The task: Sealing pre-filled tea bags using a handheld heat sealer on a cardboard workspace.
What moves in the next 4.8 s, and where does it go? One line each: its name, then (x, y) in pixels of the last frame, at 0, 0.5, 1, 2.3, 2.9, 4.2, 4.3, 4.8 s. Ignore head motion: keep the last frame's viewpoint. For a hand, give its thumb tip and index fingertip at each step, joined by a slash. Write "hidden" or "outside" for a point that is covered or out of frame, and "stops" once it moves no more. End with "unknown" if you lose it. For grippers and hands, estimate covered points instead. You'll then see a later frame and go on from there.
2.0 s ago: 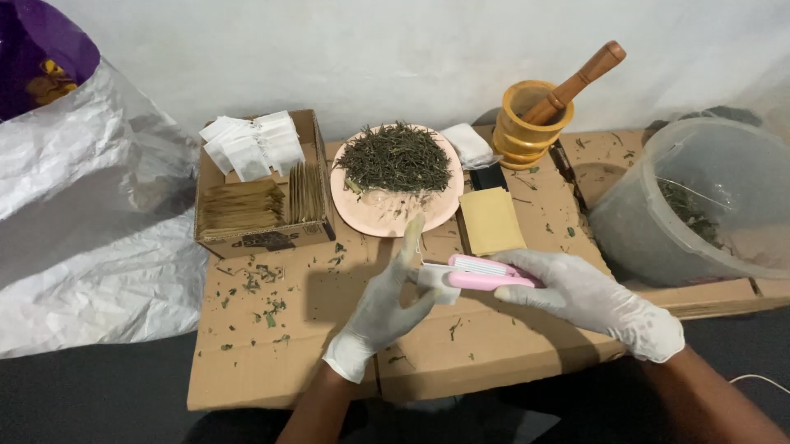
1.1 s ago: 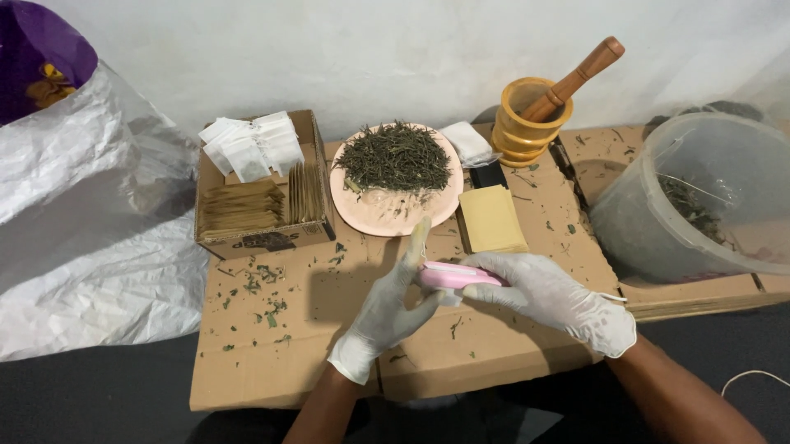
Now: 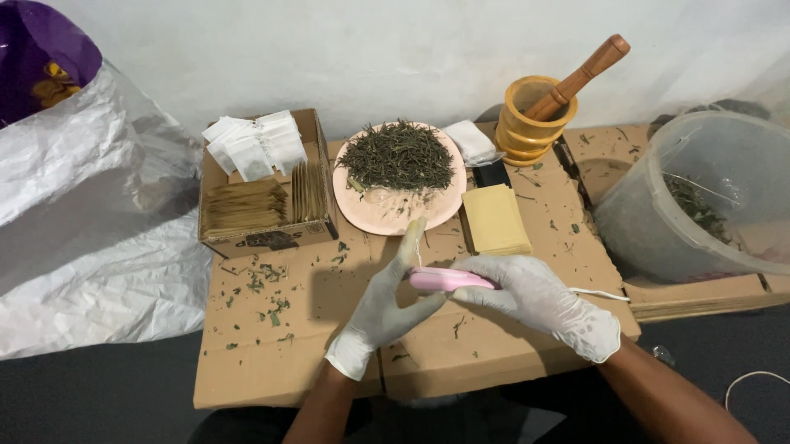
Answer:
pink handheld heat sealer: (462, 281) (460, 284) (457, 282) (450, 267) (446, 256) (440, 252) stops
white filled tea bag: (439, 294) hidden hidden (423, 276) (419, 266) stops
left hand: (456, 298)/(439, 266) (447, 298)/(446, 278) (440, 296)/(439, 278) (429, 275)/(410, 223) (424, 264)/(420, 265) (423, 268)/(414, 273) stops
right hand: (450, 294)/(444, 269) (453, 297)/(442, 272) (452, 295)/(442, 270) (445, 279)/(438, 262) (443, 266)/(438, 266) (437, 257)/(433, 265) stops

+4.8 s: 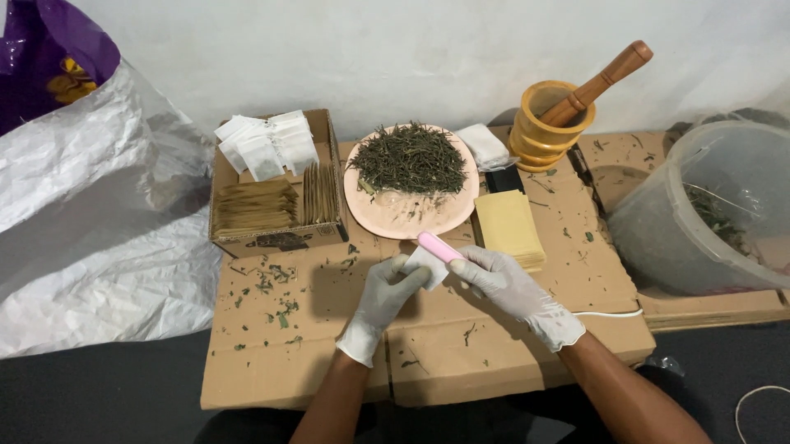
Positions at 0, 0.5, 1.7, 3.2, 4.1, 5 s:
right hand: (452, 260)/(446, 265) (447, 263)/(444, 270) (443, 261)/(439, 267) (441, 275)/(439, 260) stops

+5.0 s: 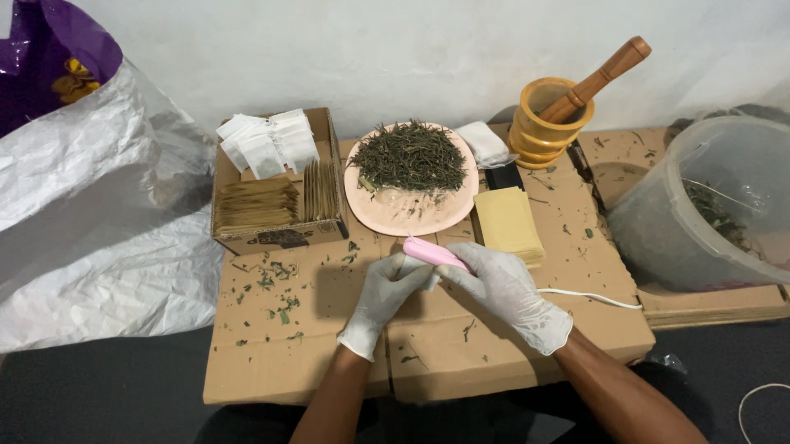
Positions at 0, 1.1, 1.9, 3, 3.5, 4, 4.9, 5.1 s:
pink handheld heat sealer: (447, 258) (448, 258) (449, 257) (454, 257) (521, 217) (575, 204) (565, 225) (561, 222)
left hand: (439, 270)/(433, 274) (435, 271)/(429, 276) (439, 268)/(433, 276) (440, 263)/(431, 277) (435, 259)/(421, 278) stops
right hand: (441, 270)/(440, 255) (440, 269)/(439, 253) (440, 270)/(438, 255) (443, 272)/(444, 247) (509, 231)/(521, 191) (559, 216)/(580, 194) (548, 234)/(573, 216) (558, 216)/(575, 197)

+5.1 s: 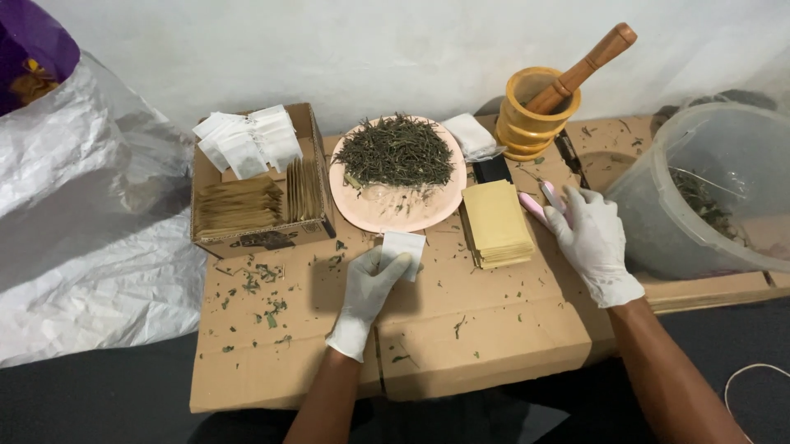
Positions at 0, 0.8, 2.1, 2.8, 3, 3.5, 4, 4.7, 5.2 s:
pink handheld heat sealer: (549, 215) (564, 224) stops
white filled tea bag: (402, 254) (402, 255) (405, 262) (420, 269) (415, 268) (414, 268) (430, 243) (441, 223) (456, 269)
tan kraft paper pouch: (496, 215) (493, 217) (458, 245) (433, 286) (428, 291) (428, 289) (421, 277) (398, 269) (408, 269)
left hand: (424, 251)/(413, 268) (422, 251)/(412, 267) (423, 263)/(421, 259) (427, 279)/(425, 276) (423, 280)/(420, 279) (419, 277)/(417, 273) (417, 267)/(421, 269) (369, 244)/(387, 260) (380, 236)/(409, 261)
right hand: (547, 208)/(563, 188) (499, 266)/(489, 221) (470, 215)/(467, 201) (417, 248)/(400, 210) (405, 271)/(384, 235) (416, 261)/(390, 230) (442, 231)/(418, 222) (448, 244)/(432, 217) (440, 257)/(448, 253)

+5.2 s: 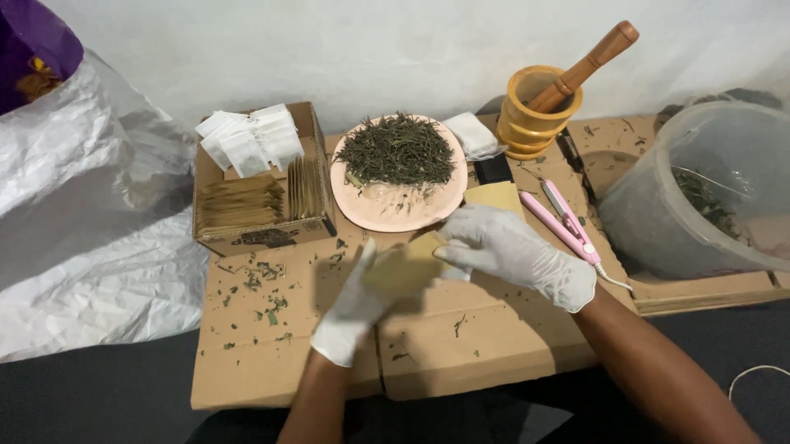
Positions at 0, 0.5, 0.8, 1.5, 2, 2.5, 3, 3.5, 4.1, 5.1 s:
white filled tea bag: (456, 269) (462, 292) (465, 295) (463, 300) (454, 310) hidden hidden hidden (449, 275) (446, 252)
tan kraft paper pouch: (405, 268) (412, 283) (414, 286) (415, 306) (422, 307) (421, 286) (421, 284) (424, 283) (422, 273) (430, 269)
left hand: (379, 236)/(408, 261) (432, 275)/(416, 223) (432, 286)/(432, 247) (428, 271)/(432, 264) (434, 284)/(440, 272) (452, 320)/(451, 241) (448, 325)/(448, 238) (448, 323)/(441, 234) (452, 298)/(425, 246) (462, 298)/(429, 240)
right hand: (439, 257)/(447, 253) (428, 272)/(446, 272) (428, 274)/(456, 275) (433, 269)/(440, 282) (435, 295)/(434, 299) (421, 286)/(421, 282) (417, 294)/(420, 294) (432, 280)/(420, 263) (436, 267)/(440, 252) (442, 249)/(440, 227)

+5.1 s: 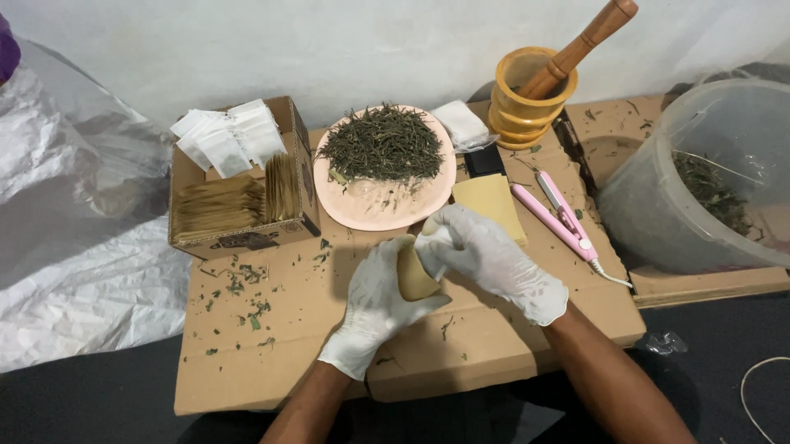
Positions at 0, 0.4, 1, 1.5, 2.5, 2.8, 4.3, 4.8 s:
white filled tea bag: (432, 253) (423, 246) (423, 232) (418, 236) hidden hidden hidden hidden
tan kraft paper pouch: (415, 271) (408, 264) (412, 253) (414, 254) (398, 235) (396, 242) (404, 259) (400, 253)
left hand: (448, 301)/(415, 240) (434, 290)/(402, 236) (436, 267)/(400, 217) (438, 268)/(404, 219) (368, 240)/(369, 216) (377, 248)/(384, 266) (405, 265)/(413, 254) (385, 255)/(398, 254)
right hand: (426, 251)/(426, 226) (415, 246)/(404, 231) (426, 242)/(431, 239) (427, 247)/(420, 253) (424, 245)/(423, 256) (424, 246)/(425, 260) (422, 283)/(402, 288) (442, 256)/(424, 257)

